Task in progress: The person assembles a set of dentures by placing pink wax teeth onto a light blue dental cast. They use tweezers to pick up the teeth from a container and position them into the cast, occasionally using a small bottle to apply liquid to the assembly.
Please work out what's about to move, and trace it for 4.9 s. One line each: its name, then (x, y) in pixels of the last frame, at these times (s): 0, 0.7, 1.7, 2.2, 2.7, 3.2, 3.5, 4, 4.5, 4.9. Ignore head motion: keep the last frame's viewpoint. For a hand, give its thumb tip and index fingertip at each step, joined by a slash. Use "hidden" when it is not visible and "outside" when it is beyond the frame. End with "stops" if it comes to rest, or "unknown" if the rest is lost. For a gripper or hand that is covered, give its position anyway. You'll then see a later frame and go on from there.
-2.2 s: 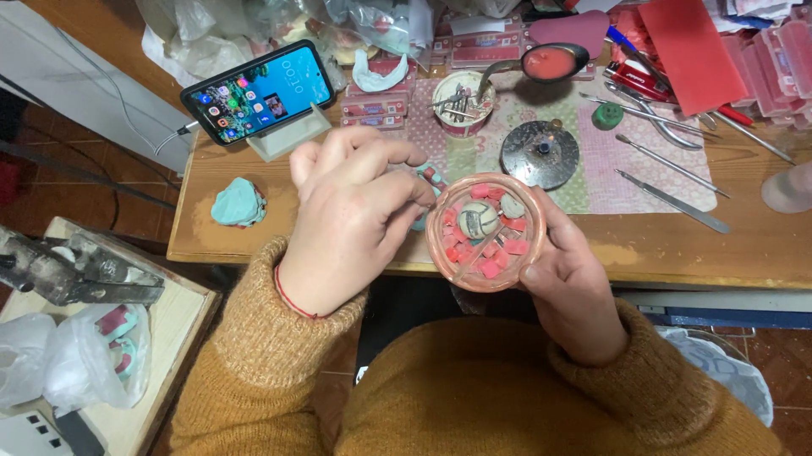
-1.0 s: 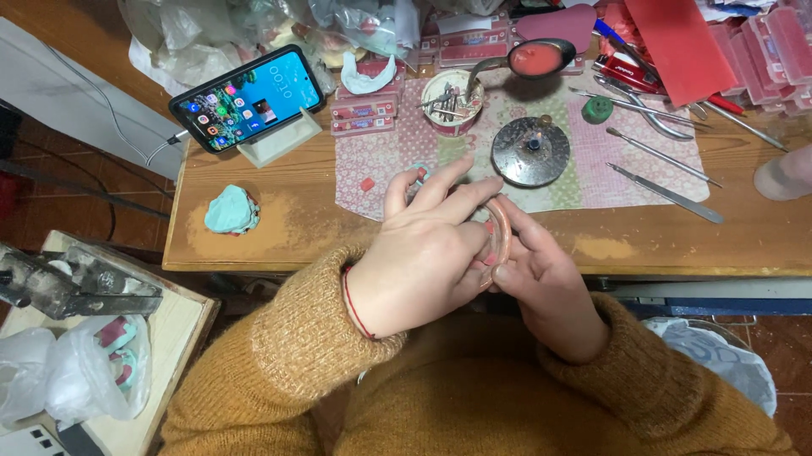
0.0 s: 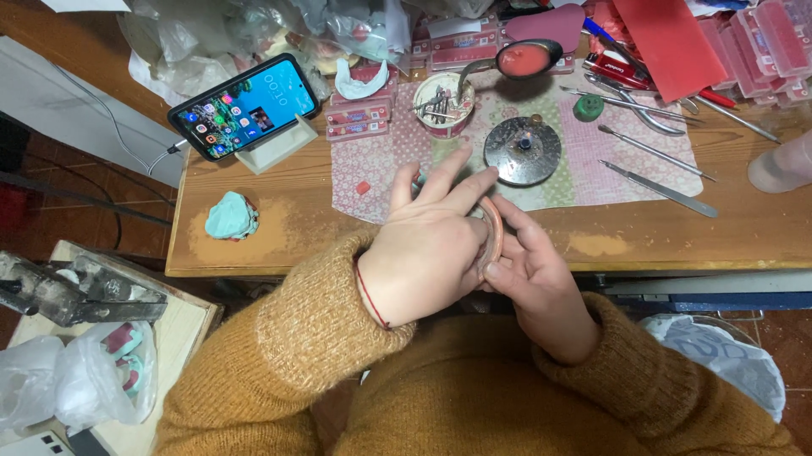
round terracotta bowl of wax pieces: (485, 238) (479, 225) (456, 205) outside outside hidden hidden hidden hidden hidden
short red wax roll: hidden hidden hidden (441, 219) (441, 219) (441, 219) (443, 225) (459, 237) (352, 157) (379, 154)
left hand: (484, 258)/(481, 237) (362, 205)/(355, 197) (426, 262)/(409, 230) outside outside (350, 179)/(327, 180) (436, 237)/(432, 217) (459, 245)/(445, 237) (351, 163)/(348, 152) (367, 168)/(373, 164)
right hand: (490, 267)/(491, 197) (523, 250)/(519, 190) (518, 233)/(512, 160) (553, 236)/(553, 168) (547, 240)/(542, 202) (560, 226)/(574, 248) (540, 227)/(552, 237) (539, 228)/(550, 234) (531, 231)/(542, 238) (534, 236)/(546, 242)

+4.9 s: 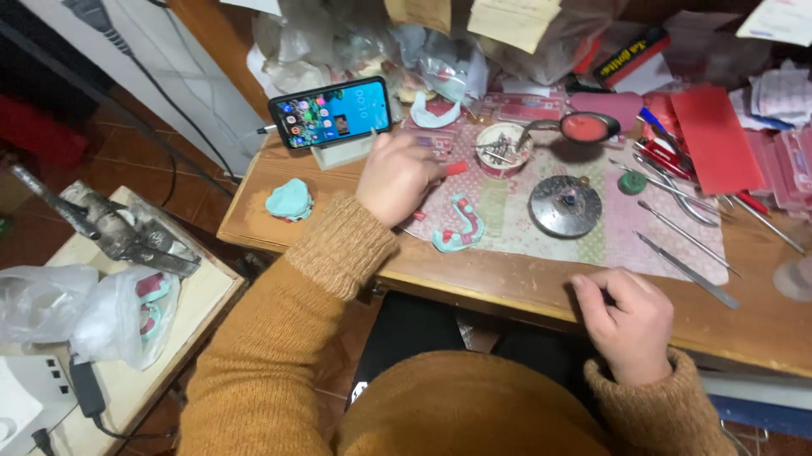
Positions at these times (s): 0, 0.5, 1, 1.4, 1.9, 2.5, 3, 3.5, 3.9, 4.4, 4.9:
short red wax roll: (453, 168) (469, 156) (469, 156) (469, 156) (469, 156) (469, 156) (469, 156) (469, 156) hidden hidden hidden
small pink wax block: (415, 208) (412, 208) (500, 224) (537, 246) (526, 249) (570, 195) (575, 180) stops
double-ended metal wax carver: (686, 236) (686, 236) (728, 224) (641, 264) (638, 275) (646, 226) (647, 216) (656, 214) (647, 212) (646, 212) (654, 215)
left hand: (434, 179)/(439, 177) (422, 222)/(422, 209) (503, 231)/(498, 214) (540, 257)/(538, 235) (537, 258)/(538, 235) (489, 229)/(497, 170) (496, 144)/(474, 143) (478, 133)/(448, 142) stops
right hand: (577, 277)/(587, 286) (655, 261)/(661, 257) (734, 250)/(743, 232) (601, 257)/(593, 250) (580, 262)/(585, 256) (605, 218)/(614, 209) (616, 202)/(627, 200) (630, 196)/(639, 213) (623, 201)/(631, 198) (622, 207)/(645, 202) (635, 202)/(643, 209)

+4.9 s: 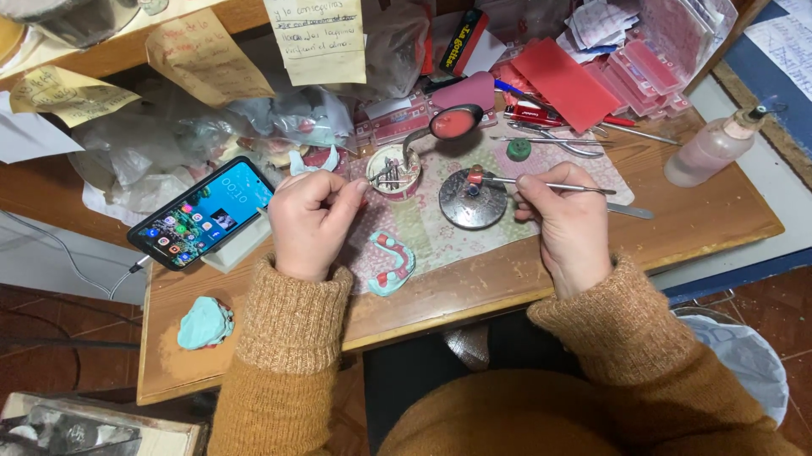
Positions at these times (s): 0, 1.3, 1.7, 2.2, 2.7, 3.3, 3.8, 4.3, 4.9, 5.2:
small pink wax block: (475, 179) (477, 181) (476, 184) (477, 189) (447, 226) (439, 236) (399, 215) (398, 224) hidden hidden
double-ended metal wax carver: (547, 185) (552, 195) (549, 193) (553, 192) (520, 213) (514, 220) (570, 196) (609, 173) stops
left hand: (363, 186)/(341, 202) (363, 187)/(341, 201) (364, 187)/(343, 201) (365, 187)/(343, 202) (437, 252)/(425, 206) (446, 248)/(441, 221) (418, 232)/(409, 208) (407, 232)/(399, 209) (439, 247)/(441, 226) (439, 251)/(444, 228)
right hand: (527, 180)/(536, 183) (533, 202)/(550, 195) (533, 200)/(548, 191) (544, 194)/(550, 186) (520, 215)/(518, 211) (509, 224)/(507, 220) (565, 185)/(558, 190) (571, 186)/(581, 187) (446, 244)/(426, 245) (445, 245)/(425, 247)

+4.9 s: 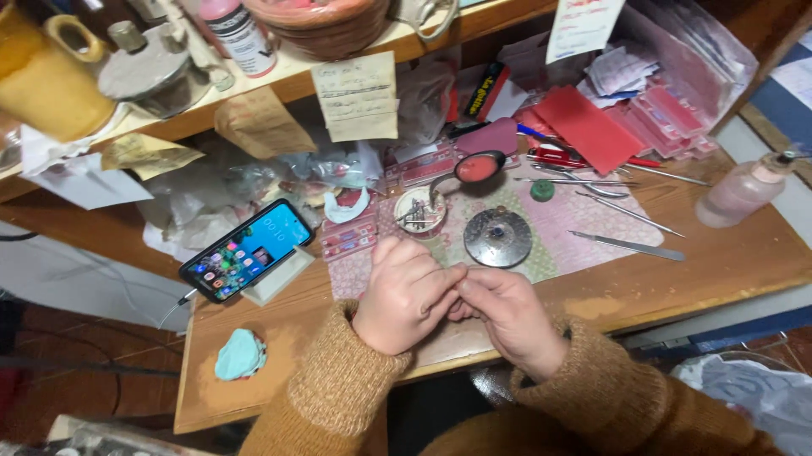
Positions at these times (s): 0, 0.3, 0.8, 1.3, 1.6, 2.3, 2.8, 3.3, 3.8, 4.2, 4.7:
light blue horseshoe dental cast with red wax: (419, 312) (419, 312) (419, 312) (419, 312) (419, 312) (432, 301) (428, 300) (432, 307) (426, 301) (421, 307) (421, 307)
small pink wax block: hidden hidden hidden hidden (462, 286) (458, 316) (462, 312) (467, 307) (471, 302) (508, 231) (508, 237)
left hand: (461, 290)/(463, 270) (461, 294)/(466, 272) (461, 292)/(466, 272) (461, 294)/(466, 275) (461, 295)/(462, 269) (459, 334)/(457, 306) (462, 332)/(459, 314) (464, 338)/(459, 318) (456, 341)/(461, 301) (411, 338)/(386, 275) (419, 356)/(397, 316)
right hand: (467, 284)/(448, 285) (466, 285)/(447, 287) (466, 286)/(446, 294) (466, 289)/(447, 297) (469, 290)/(451, 290) (466, 320)/(461, 303) (468, 322)/(462, 305) (473, 328)/(464, 312) (480, 306)/(476, 287) (513, 241)/(513, 223) (510, 247)/(512, 230)

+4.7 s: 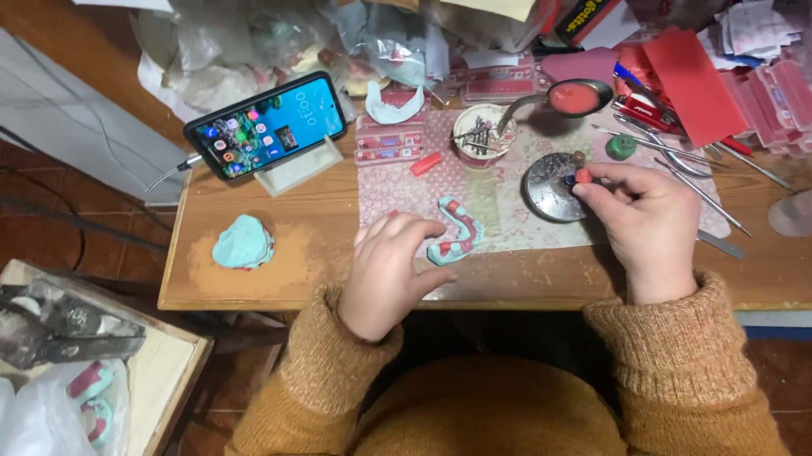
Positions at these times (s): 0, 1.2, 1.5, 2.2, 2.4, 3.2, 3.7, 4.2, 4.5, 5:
small pink wax block: (582, 176) (458, 254) (476, 249) (465, 256) (456, 255) stops
left hand: (451, 277)/(439, 229) (445, 271)/(441, 246) stops
right hand: (581, 188)/(590, 170) (460, 253)/(465, 242) (467, 256)/(464, 225) (459, 257)/(457, 241) (458, 256)/(456, 239) (462, 255)/(466, 243) (465, 254)/(464, 240) stops

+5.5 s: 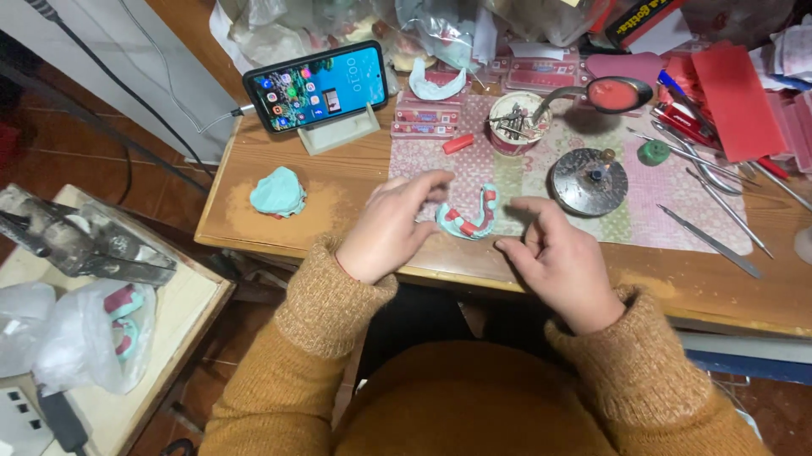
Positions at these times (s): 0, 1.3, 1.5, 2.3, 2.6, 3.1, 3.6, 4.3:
small pink wax block: hidden (439, 191) (464, 197) (567, 224) (575, 232) (581, 242) (607, 164) (596, 168)
double-ended metal wax carver: (724, 209) (724, 209) (725, 209) (675, 253) (691, 262) (686, 265) (682, 197) (680, 196)
left hand: (437, 229)/(447, 176) (436, 201)/(439, 186) (456, 201)/(461, 188) (564, 233)/(575, 209) (572, 241)/(581, 224) (581, 250)/(592, 237) (588, 247)/(588, 202) (470, 250)/(424, 180)
right hand: (502, 244)/(517, 209) (750, 217)/(758, 214) (755, 226)/(755, 216) (640, 244)/(649, 236) (655, 250)/(671, 243) (642, 255)/(663, 249) (654, 190)/(664, 182) (648, 182)/(660, 182)

